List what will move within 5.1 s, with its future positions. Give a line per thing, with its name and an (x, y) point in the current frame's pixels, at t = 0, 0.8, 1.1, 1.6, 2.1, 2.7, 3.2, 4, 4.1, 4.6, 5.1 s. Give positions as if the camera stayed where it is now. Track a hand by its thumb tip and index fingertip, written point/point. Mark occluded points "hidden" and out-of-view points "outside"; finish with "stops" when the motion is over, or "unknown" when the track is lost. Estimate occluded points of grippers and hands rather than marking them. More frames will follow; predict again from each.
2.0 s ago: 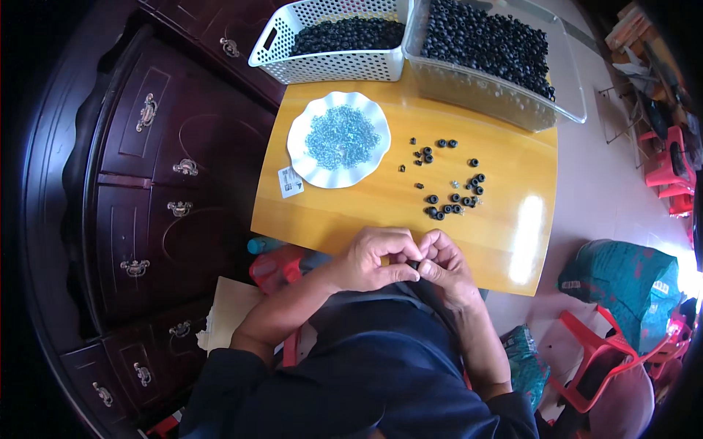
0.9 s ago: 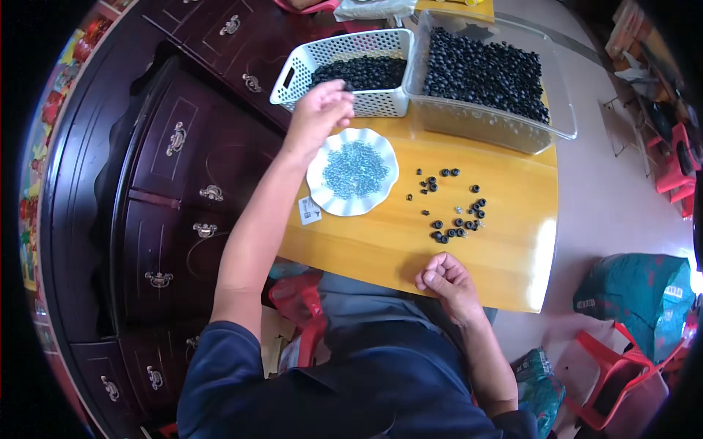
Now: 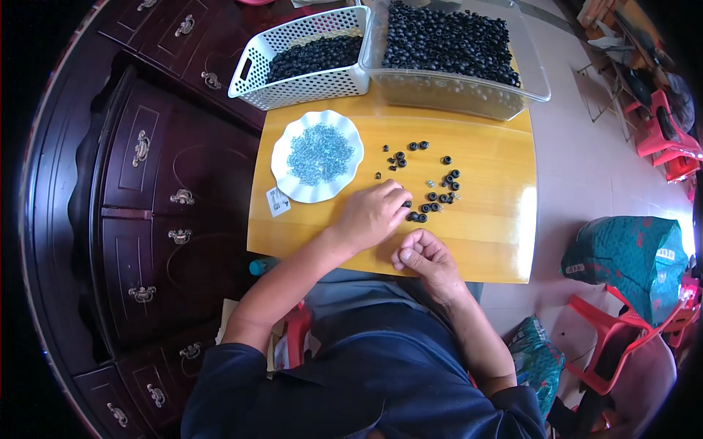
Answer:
round black plastic shell: (408, 204) hidden hidden (421, 249) (414, 248) (421, 242) (415, 249) stops
small black plastic plunger: hidden hidden (401, 218) hidden hidden (400, 213) (400, 213) (400, 213) (400, 213) (393, 223) (403, 242)
left hand: (405, 211)/(407, 202) (399, 239)/(410, 222) (399, 221)/(401, 213) (432, 218)/(439, 208) (437, 211)/(439, 206) (406, 240)/(404, 233) (409, 251)/(409, 245) (395, 225)/(400, 203) (397, 221)/(402, 204) (389, 227)/(391, 221) (398, 245)/(395, 240)
right hand: (403, 251)/(404, 250) (415, 243)/(416, 240) (423, 240)/(423, 235) (417, 254)/(415, 245) (411, 255)/(408, 245) (429, 245)/(417, 237) (420, 251)/(413, 244) (422, 246)/(411, 239) stops

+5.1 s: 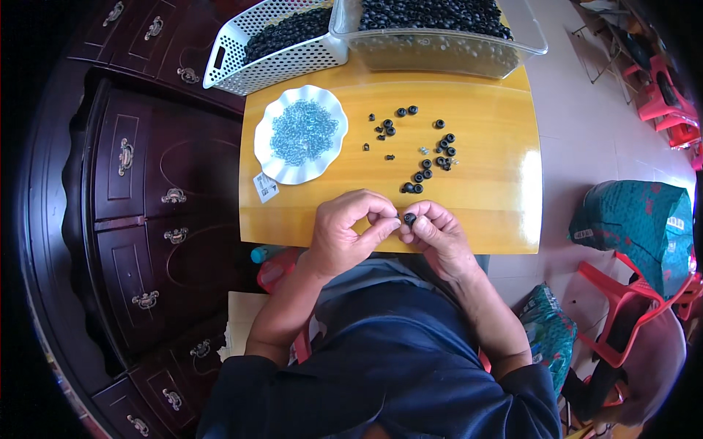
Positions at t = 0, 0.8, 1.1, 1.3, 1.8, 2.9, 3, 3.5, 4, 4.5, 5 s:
round black plastic shell: (410, 218) (407, 227) (405, 228) (405, 229) (402, 239) (401, 240) (401, 240) (393, 222) hidden hidden hidden
left hand: (392, 221)/(389, 215) (399, 232)/(396, 221) (396, 234)/(393, 224) (397, 235)/(392, 225) (400, 256)/(402, 234) (409, 253)/(401, 237) (409, 253)/(401, 236) (391, 237)/(395, 223) (289, 77)/(289, 65) (409, 197)/(407, 182) (416, 191)/(410, 185)
right hand: (420, 219)/(407, 215) (414, 225)/(401, 222) (411, 226)/(399, 225) (410, 227)/(400, 225) (411, 233)/(399, 235) (415, 238)/(399, 237) (410, 237)/(401, 238) (407, 232)/(397, 234) (399, 232)/(390, 234) (390, 242)/(384, 245) (409, 236)/(402, 236)

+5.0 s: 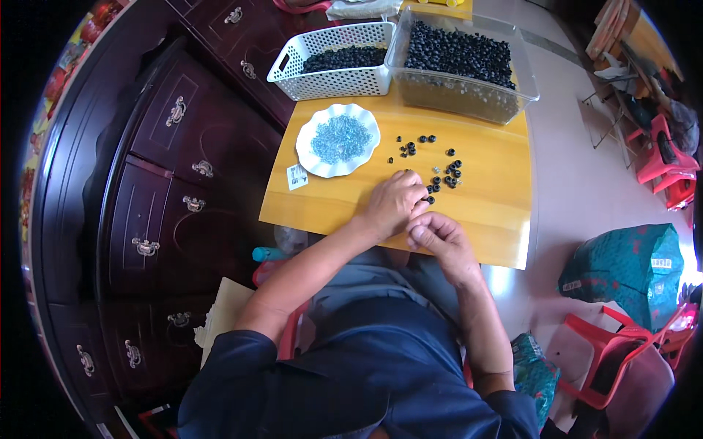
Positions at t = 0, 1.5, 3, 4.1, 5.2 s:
left hand: (424, 205)/(420, 200) (400, 181)/(396, 182) (388, 185)/(388, 185) (386, 186)/(386, 187) (389, 201)/(390, 196)
right hand: (416, 229)/(409, 230) (473, 185)/(465, 185) (465, 167)/(468, 158) (473, 166)/(475, 158) (481, 175)/(492, 171)

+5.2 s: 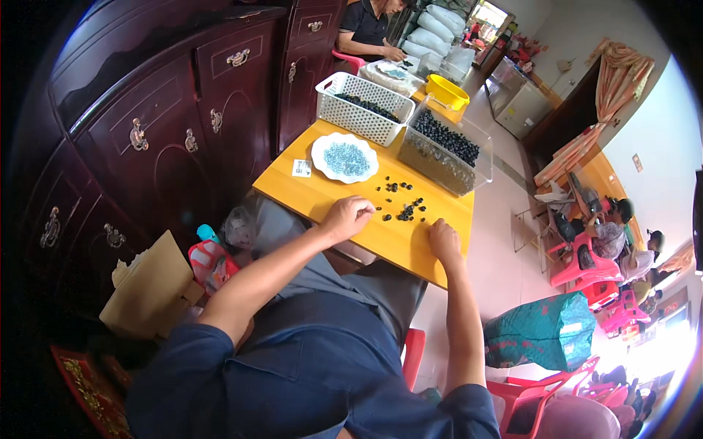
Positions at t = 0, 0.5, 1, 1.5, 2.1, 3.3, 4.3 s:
round black plastic shell: hidden hidden hidden hidden (401, 244) (385, 245) (402, 237)
left hand: (370, 214)/(371, 212) (397, 247)/(393, 239) (388, 248)/(385, 244) (386, 239)/(384, 236) (386, 236)/(385, 233) (381, 245)/(382, 244) (371, 208)/(373, 199)
right hand: (430, 229)/(439, 229) (397, 241)/(385, 245) (392, 244)/(385, 250) (400, 241)/(385, 242) (412, 241)/(398, 240) (392, 242)/(384, 246) (409, 244)/(403, 237)

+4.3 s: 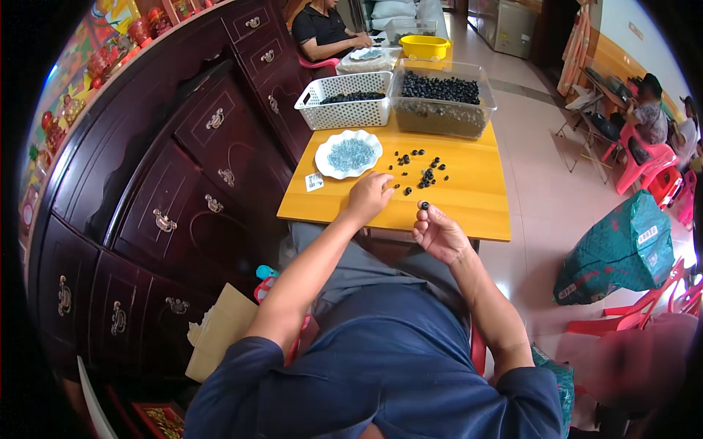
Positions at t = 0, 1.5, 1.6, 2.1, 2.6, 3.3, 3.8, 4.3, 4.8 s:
round black plastic shell: (424, 205) (406, 219) (406, 219) (403, 221) (405, 226) stops
small black plastic plunger: (397, 185) (402, 220) (402, 220) hidden hidden hidden hidden hidden hidden
left hand: (391, 189)/(391, 180) (397, 221)/(400, 213) (397, 222)/(401, 214) (397, 221)/(398, 216) (400, 226)/(399, 223) (403, 239)/(408, 227) (400, 234)/(402, 225) stops
right hand: (433, 209)/(426, 205) (416, 218)/(410, 223) (415, 218)/(408, 224) (410, 220)/(403, 225) (411, 221)/(405, 228) (410, 227)/(405, 238) stops

